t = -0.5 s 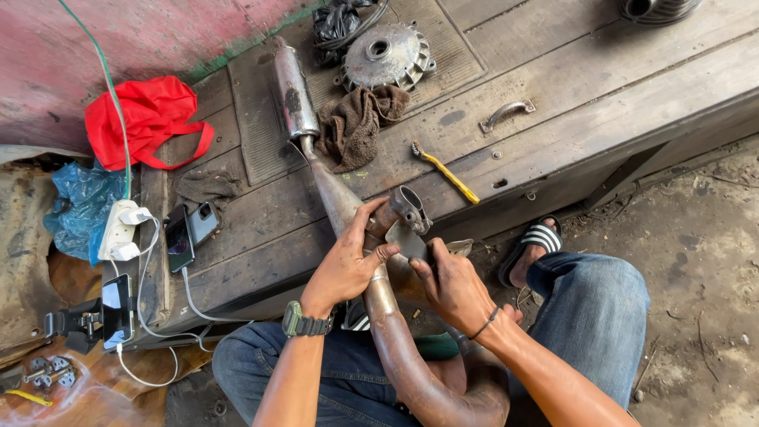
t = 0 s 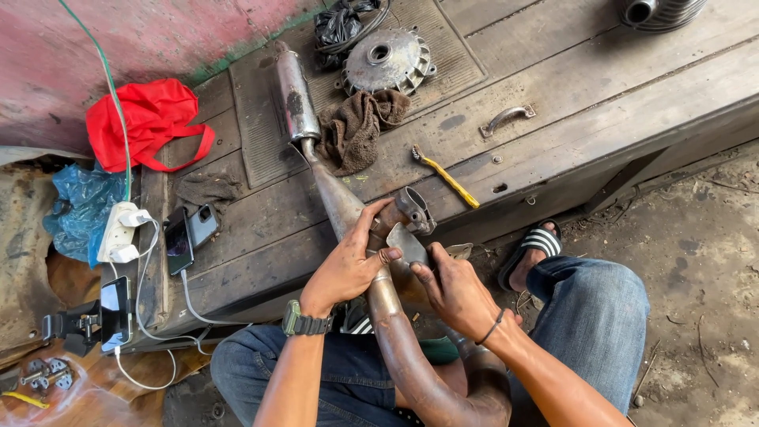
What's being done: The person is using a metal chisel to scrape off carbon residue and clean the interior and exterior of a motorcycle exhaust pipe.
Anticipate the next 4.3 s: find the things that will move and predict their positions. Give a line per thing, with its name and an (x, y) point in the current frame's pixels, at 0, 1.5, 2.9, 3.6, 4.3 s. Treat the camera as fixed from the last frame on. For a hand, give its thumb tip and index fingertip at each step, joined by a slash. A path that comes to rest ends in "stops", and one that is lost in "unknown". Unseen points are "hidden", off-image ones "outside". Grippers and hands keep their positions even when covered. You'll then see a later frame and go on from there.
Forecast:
flat metal chisel scraper: (413, 249) (413, 236) (405, 223) (414, 241) (408, 252)
left hand: (406, 246)/(394, 195) (404, 234)/(398, 195) (402, 232)/(393, 195) (385, 227)/(392, 209) (398, 232)/(393, 208)
right hand: (417, 265)/(426, 267) (414, 245)/(425, 254) (414, 241)/(424, 251) (415, 256)/(430, 268) (413, 256)/(427, 278)

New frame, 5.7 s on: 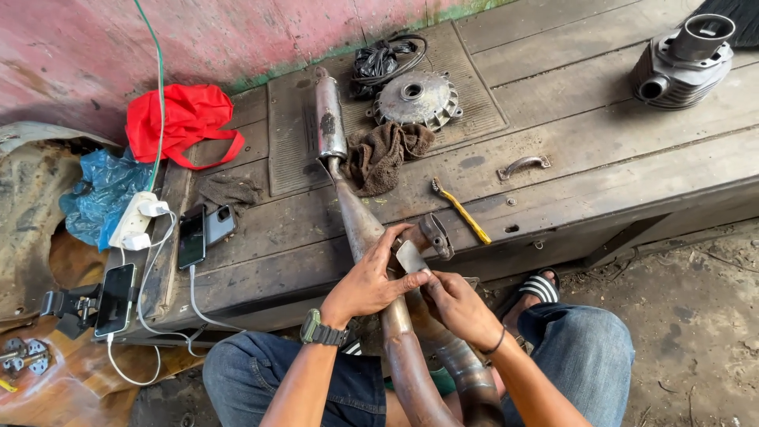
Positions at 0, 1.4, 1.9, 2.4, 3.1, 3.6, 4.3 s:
curved metal motorcycle exhaust pipe: (366, 237) (345, 245) (341, 246) (329, 250) (333, 239) (348, 266) (341, 273)
flat metal chisel scraper: (413, 260) (435, 260) (418, 275) (461, 213) (443, 268) (465, 280) (440, 307)
left hand: (433, 280)/(417, 229) (401, 269)/(402, 223) (392, 276)/(397, 225) (380, 278)/(387, 230) (365, 311)/(362, 251) (334, 320)/(340, 272) (276, 300)/(297, 265)
right hand: (426, 273)/(427, 301) (443, 276)/(446, 297) (424, 291)/(438, 321) (466, 223)/(473, 228) (449, 282)/(459, 286) (455, 301)/(475, 295) (448, 313)/(446, 327)

